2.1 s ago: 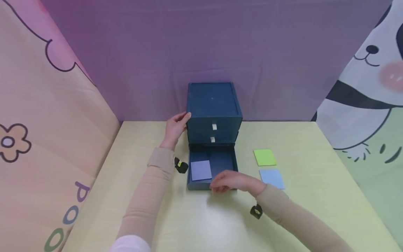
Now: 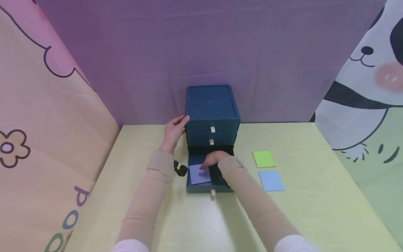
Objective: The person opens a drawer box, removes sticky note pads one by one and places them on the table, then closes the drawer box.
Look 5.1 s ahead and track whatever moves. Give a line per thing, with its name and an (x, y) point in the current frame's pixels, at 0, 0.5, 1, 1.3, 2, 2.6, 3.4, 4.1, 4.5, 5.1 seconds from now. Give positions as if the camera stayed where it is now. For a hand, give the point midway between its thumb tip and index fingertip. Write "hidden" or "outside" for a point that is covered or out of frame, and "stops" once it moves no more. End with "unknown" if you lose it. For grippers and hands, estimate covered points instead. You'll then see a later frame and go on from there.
purple sticky note pad: (200, 174) (198, 177) (198, 177) (199, 176) (200, 174) (202, 172) (207, 163) (220, 159) (233, 160) (262, 173)
right hand: (204, 166) (205, 167) (205, 173) (205, 172) (205, 167) (207, 164) (214, 157) (228, 151) (240, 152) (267, 166)

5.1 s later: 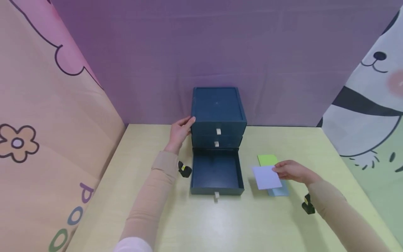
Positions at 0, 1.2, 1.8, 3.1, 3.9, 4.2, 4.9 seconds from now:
purple sticky note pad: (267, 177) (286, 205) (286, 210) stops
right hand: (272, 171) (291, 196) (293, 202) (294, 204) (285, 180) (270, 176) (239, 201)

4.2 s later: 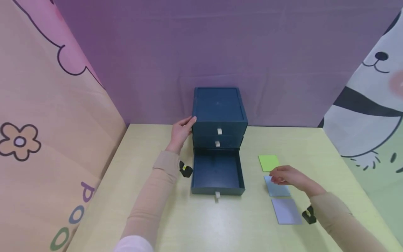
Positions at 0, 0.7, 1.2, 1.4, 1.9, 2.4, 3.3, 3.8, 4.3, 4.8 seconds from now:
dark blue drawer with white pull tab: (218, 173) (218, 173) (218, 173) (218, 173) (217, 173) (217, 173) (217, 171) (217, 169) (217, 167) (217, 164)
right hand: (271, 176) (240, 201) (220, 209) (217, 206) (216, 200) (216, 200) (216, 198) (216, 194) (216, 191) (217, 187)

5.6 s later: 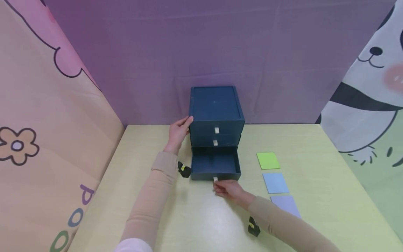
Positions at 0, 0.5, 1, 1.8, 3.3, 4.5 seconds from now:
dark blue drawer with white pull tab: (215, 162) (215, 161) (215, 158) (215, 156) (215, 153) (214, 150)
right hand: (215, 183) (214, 182) (215, 177) (216, 172) (215, 161) (215, 155)

